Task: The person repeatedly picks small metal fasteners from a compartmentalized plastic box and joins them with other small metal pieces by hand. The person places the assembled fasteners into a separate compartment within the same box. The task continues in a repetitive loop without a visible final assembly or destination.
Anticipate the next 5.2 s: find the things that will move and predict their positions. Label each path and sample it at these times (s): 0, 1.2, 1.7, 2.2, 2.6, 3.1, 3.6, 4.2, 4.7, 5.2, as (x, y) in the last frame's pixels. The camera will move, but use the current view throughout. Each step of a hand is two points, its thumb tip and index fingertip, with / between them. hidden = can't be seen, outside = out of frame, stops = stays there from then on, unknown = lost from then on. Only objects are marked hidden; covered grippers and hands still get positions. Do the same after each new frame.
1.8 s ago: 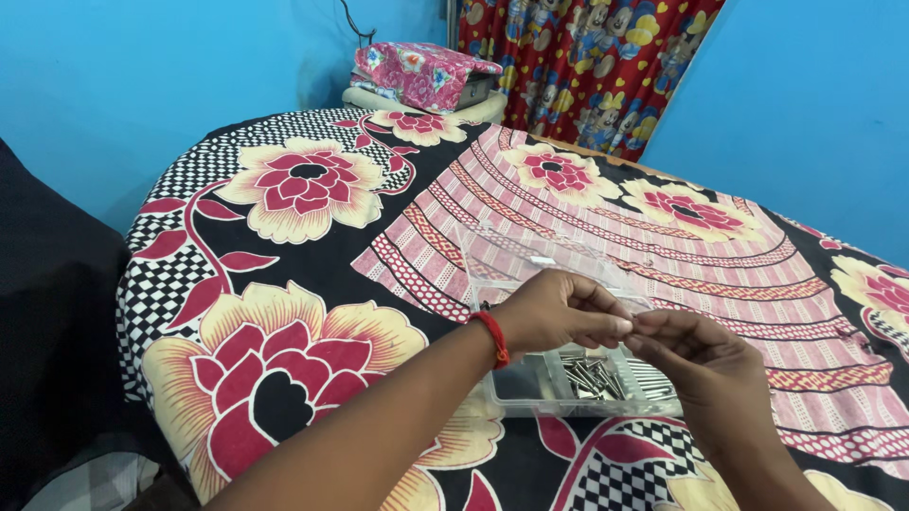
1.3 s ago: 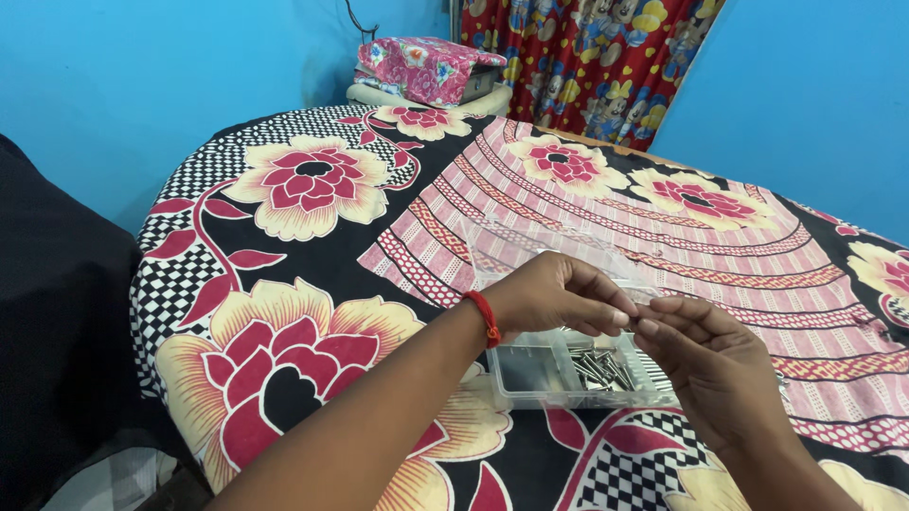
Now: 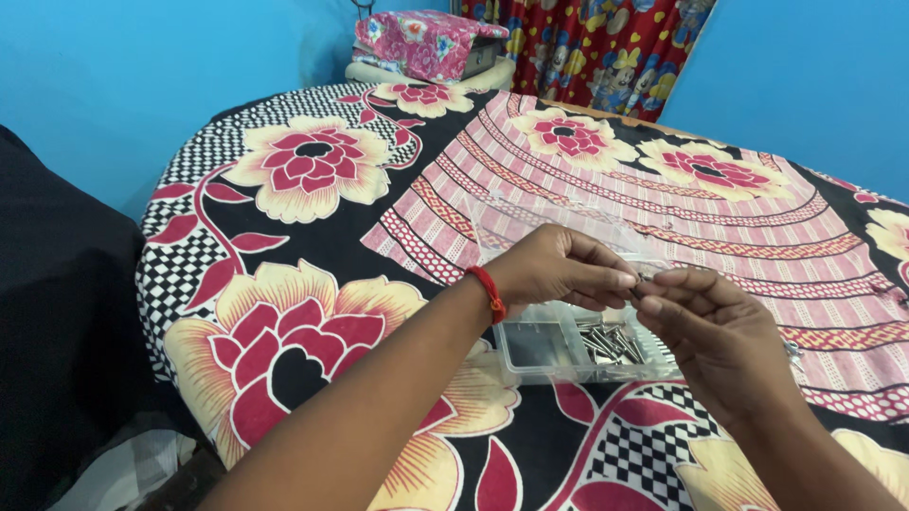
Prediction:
short dark screw: hidden hidden hidden hidden (691, 273) (653, 288) (643, 296) (648, 296) (616, 270) hidden
left hand: (623, 278)/(628, 280) (526, 285)/(532, 282) (578, 297)/(587, 292) (583, 293)/(594, 288) (609, 287)/(611, 275) (633, 303)/(635, 293) (628, 294)/(635, 290) (626, 313)/(633, 305) (607, 285)/(609, 274) (522, 279)/(529, 279)
right hand: (662, 303)/(661, 284) (813, 284)/(813, 277) (749, 323)/(745, 304) (769, 310)/(770, 298) (702, 296)/(698, 273) (664, 307)/(649, 281) (649, 321)/(640, 280) (641, 326)/(635, 285) (646, 324)/(640, 282) (675, 311)/(672, 282)

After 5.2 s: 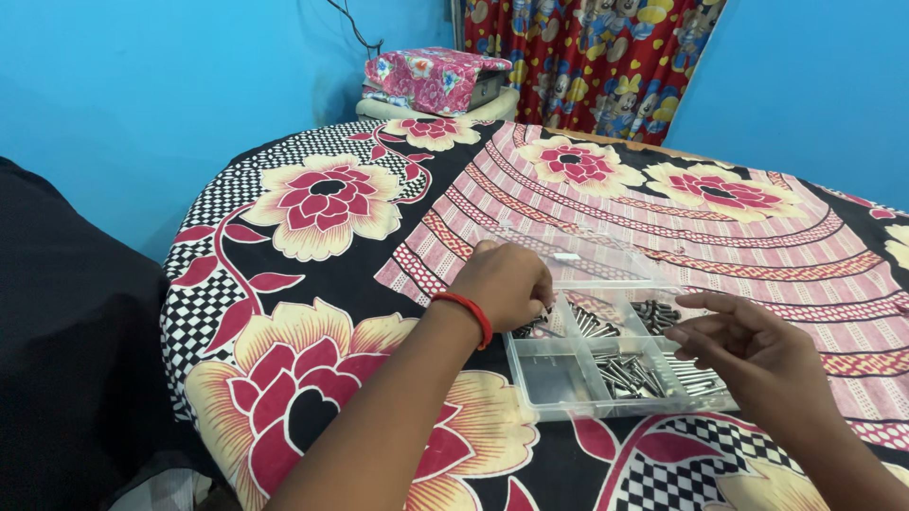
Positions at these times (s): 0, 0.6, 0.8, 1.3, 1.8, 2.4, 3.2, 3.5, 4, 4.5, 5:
short dark screw: hidden hidden hidden hidden hidden hidden (668, 331) (656, 336) (654, 334) (611, 285) hidden
left hand: (534, 308)/(541, 307) (531, 306)/(531, 315) (523, 317)/(529, 321) (513, 308)/(527, 315) (519, 305)/(532, 315) (575, 315)/(586, 312) (655, 338)/(657, 307) (647, 351)/(649, 336) (644, 349)/(650, 335) (609, 302)/(607, 288) (529, 310)/(529, 310)
right hand: (691, 339)/(686, 308) (789, 309)/(785, 290) (805, 333)/(810, 320) (786, 358)/(782, 332) (792, 355)/(790, 323) (794, 352)/(796, 319) (680, 344)/(690, 291) (668, 350)/(688, 294) (670, 348)/(704, 280) (687, 333)/(708, 278) (721, 323)/(731, 288)

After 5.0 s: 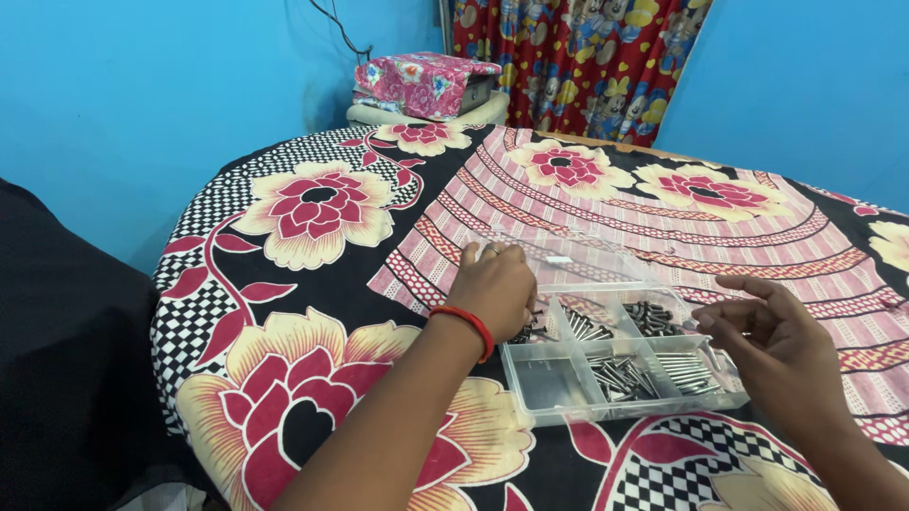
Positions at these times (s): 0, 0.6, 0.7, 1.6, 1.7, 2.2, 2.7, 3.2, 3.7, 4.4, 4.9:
short dark screw: hidden hidden hidden hidden hidden (653, 345) (598, 301) hidden hidden hidden hidden
left hand: (523, 311)/(523, 311) (547, 309)/(547, 306) (557, 308)/(556, 303) (596, 308)/(595, 304) (606, 315)/(602, 313) (655, 361)/(649, 346) (591, 311)/(580, 308) (513, 308)/(520, 306) (544, 326)/(545, 326) (612, 320)/(616, 323) (608, 306)/(616, 308)
right hand: (714, 320)/(723, 285) (802, 308)/(801, 294) (819, 323)/(819, 308) (777, 323)/(776, 312) (754, 320)/(750, 305) (669, 353)/(656, 334) (680, 337)/(683, 305) (705, 329)/(707, 299) (746, 324)/(743, 300) (734, 329)/(733, 310) (746, 342)/(750, 321)

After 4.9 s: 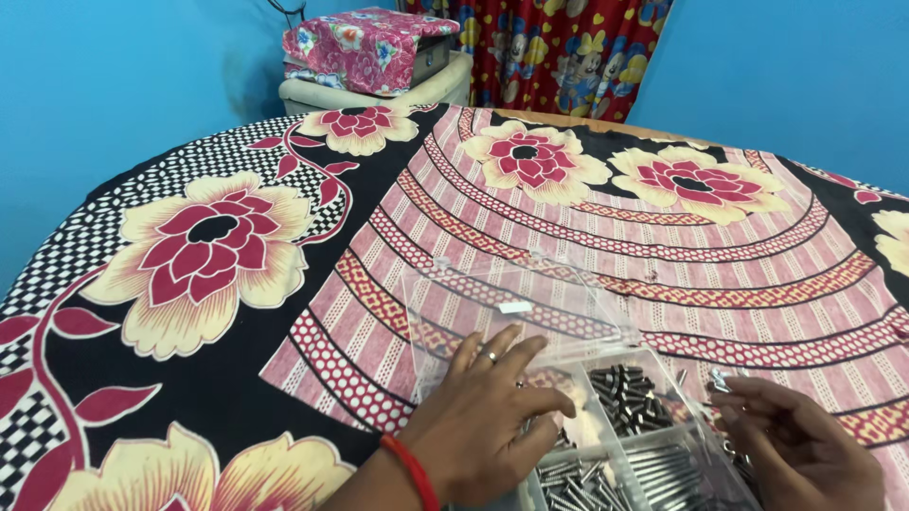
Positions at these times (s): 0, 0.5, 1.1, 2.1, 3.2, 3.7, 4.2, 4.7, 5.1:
left hand: (552, 427)/(566, 411) (540, 411)/(546, 387) (533, 411)/(533, 392) (545, 463)/(562, 437) outside outside outside (479, 458)/(436, 477) (472, 448)/(437, 472)
right hand: (737, 421)/(740, 390) (756, 426)/(754, 399) (743, 426)/(745, 397) (756, 429)/(748, 401) (725, 432)/(717, 406) (729, 436)/(719, 414) (730, 435)/(720, 408) (718, 429)/(712, 405) (718, 419)/(710, 398)

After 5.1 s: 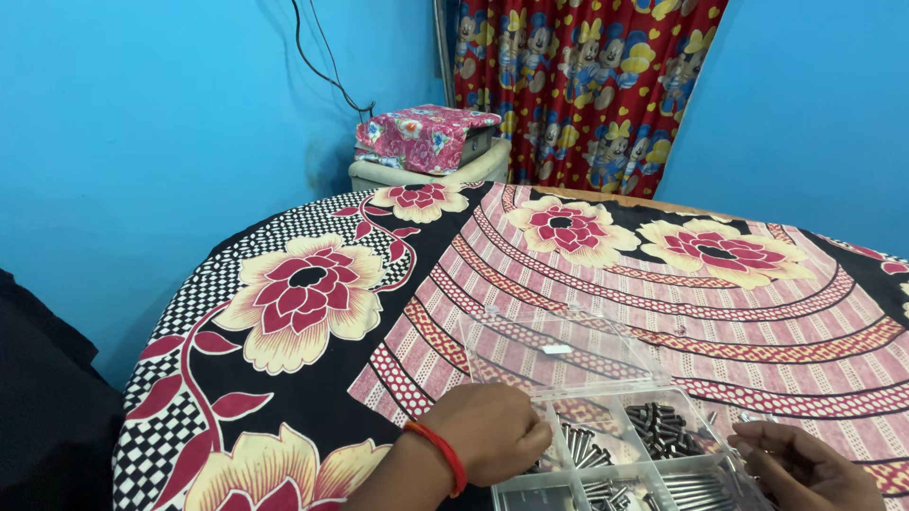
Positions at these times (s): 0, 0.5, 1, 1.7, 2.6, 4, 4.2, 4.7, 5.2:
silver screw: hidden hidden hidden hidden hidden (677, 481) (653, 458) (587, 401) (555, 415)
left hand: (543, 430)/(514, 454) (550, 429)/(517, 447) (551, 444)/(527, 447) (550, 437)/(547, 422) (571, 433)/(575, 422) (664, 491)/(677, 471) (643, 459)/(661, 451) (579, 406)/(594, 393) (553, 420)/(565, 407)
right hand: (754, 451)/(746, 434) (770, 449)/(761, 430) (836, 458)/(831, 449) (868, 499)/(858, 483) (813, 476)/(811, 466) (715, 492)/(712, 470) (728, 484)/(720, 463) (752, 462)/(745, 443) (747, 461)/(740, 446)

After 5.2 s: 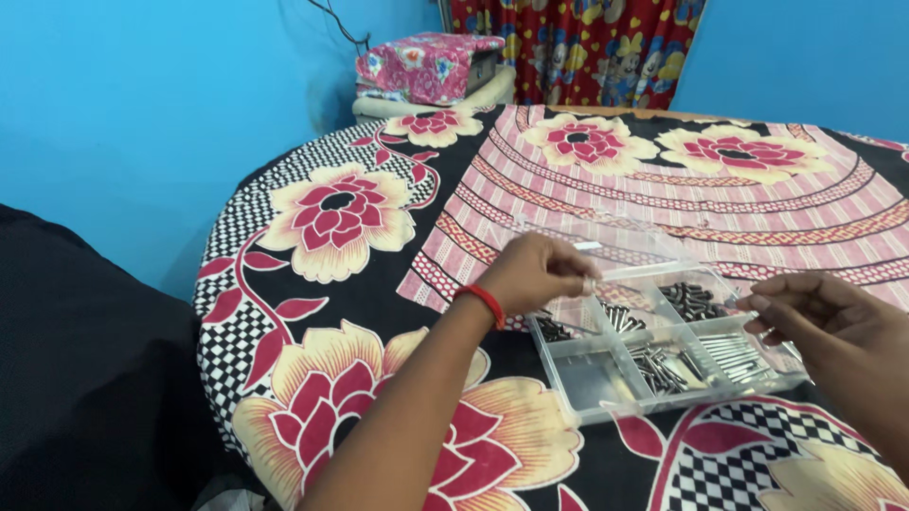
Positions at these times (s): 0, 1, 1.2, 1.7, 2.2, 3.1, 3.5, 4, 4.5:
silver bolt with nut: hidden hidden hidden hidden hidden (737, 311) (719, 313) (717, 316) (727, 315)
left hand: (587, 288)/(597, 277) (601, 296)/(614, 295) (639, 332)/(651, 331) (645, 338)/(653, 337) (649, 337)/(654, 336) (730, 330)/(732, 299) (707, 305)/(711, 301) (707, 308)/(703, 308) (723, 315)/(718, 314)
right hand: (764, 300)/(756, 292) (844, 299)/(832, 292) (846, 341)/(835, 329) (871, 343)/(866, 334) (844, 352)/(836, 336) (761, 309)/(741, 314) (747, 313)/(720, 320) (741, 325)/(726, 312) (740, 328)/(749, 313)

